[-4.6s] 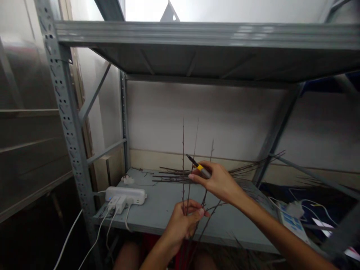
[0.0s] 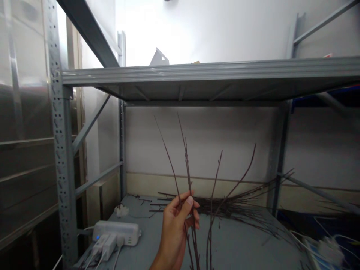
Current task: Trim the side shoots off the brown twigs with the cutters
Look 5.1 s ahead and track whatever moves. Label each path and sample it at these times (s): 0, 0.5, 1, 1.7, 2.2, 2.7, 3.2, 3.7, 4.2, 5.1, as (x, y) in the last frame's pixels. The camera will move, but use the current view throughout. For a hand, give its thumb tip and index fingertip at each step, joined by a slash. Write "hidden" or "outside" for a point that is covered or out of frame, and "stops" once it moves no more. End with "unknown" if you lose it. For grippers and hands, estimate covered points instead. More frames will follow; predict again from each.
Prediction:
yellow-handled cutters: hidden (228, 209) (222, 200) (222, 173) (218, 179) (219, 179) (214, 180) (225, 150) (225, 156) (232, 150)
bunch of brown twigs: (197, 206) (201, 203) (200, 200) (201, 194) (196, 192) (195, 192) (187, 195) (187, 191) stops
left hand: (191, 198)/(193, 192) (197, 197)/(200, 193) (202, 203)/(208, 205) (203, 207)/(208, 207) (199, 194)/(204, 197) (199, 198)/(202, 198) (194, 197)/(197, 197) (194, 201)/(196, 200) (193, 201)/(195, 200) (193, 205)/(196, 205)

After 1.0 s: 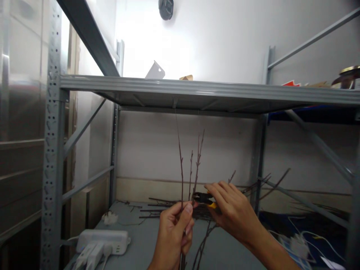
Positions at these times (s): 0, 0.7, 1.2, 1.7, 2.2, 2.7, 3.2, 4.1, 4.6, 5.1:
yellow-handled cutters: (209, 201) (209, 177) (205, 182) (206, 182) (202, 183) (212, 156) (212, 162) (218, 156) (213, 164) (196, 176)
bunch of brown twigs: (190, 201) (190, 196) (187, 194) (185, 194) (179, 197) (178, 194) (178, 194) (179, 194) (172, 198) (171, 200)
left hand: (192, 203)/(197, 206) (192, 207)/(197, 208) (189, 195)/(193, 198) (189, 199)/(192, 200) (185, 198)/(187, 199) (185, 202)/(186, 202) (183, 202)/(186, 202) (183, 206)/(186, 206) (179, 202)/(182, 202) (178, 202)/(179, 200)
right hand: (212, 199)/(206, 191) (194, 181)/(198, 181) (195, 185)/(197, 185) (215, 185)/(209, 182) (215, 182)/(209, 183) (217, 164)/(217, 156) (220, 163)/(219, 164) (210, 166)/(221, 166) (208, 168)/(214, 171) (201, 185)/(200, 174)

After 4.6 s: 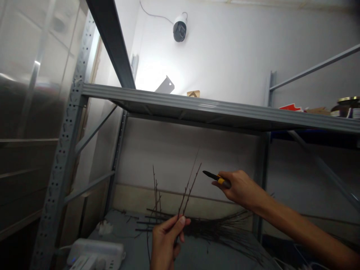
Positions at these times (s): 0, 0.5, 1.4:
yellow-handled cutters: (219, 179) (202, 191) (203, 188)
left hand: (185, 216)/(186, 216) (183, 216)/(183, 215) (179, 214)/(179, 213)
right hand: (214, 183)/(220, 186) (206, 200)/(206, 189) (199, 197)/(207, 192)

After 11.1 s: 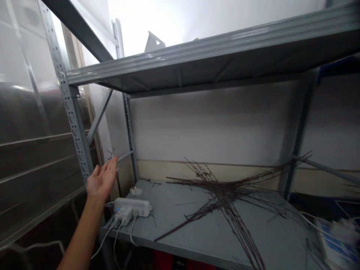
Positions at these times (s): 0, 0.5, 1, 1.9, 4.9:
bunch of brown twigs: (232, 214) (204, 218) (205, 211) (198, 224) (195, 227)
left hand: (103, 166)/(114, 159) (213, 245)/(214, 236) (212, 260)/(213, 252) outside/(186, 256) (183, 216)/(187, 215)

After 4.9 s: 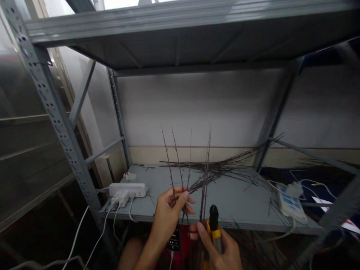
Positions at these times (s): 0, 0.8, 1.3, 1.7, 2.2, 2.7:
yellow-handled cutters: hidden (240, 194) (242, 197) (232, 201) (242, 207) (252, 213)
bunch of brown twigs: (192, 199) (216, 223) (219, 216) (211, 221) (216, 211) (228, 221)
left hand: (188, 190)/(189, 189) (196, 183)/(208, 189) (186, 184)/(194, 197) (222, 218)/(205, 191) (189, 234)/(195, 240) (173, 241)/(178, 229)

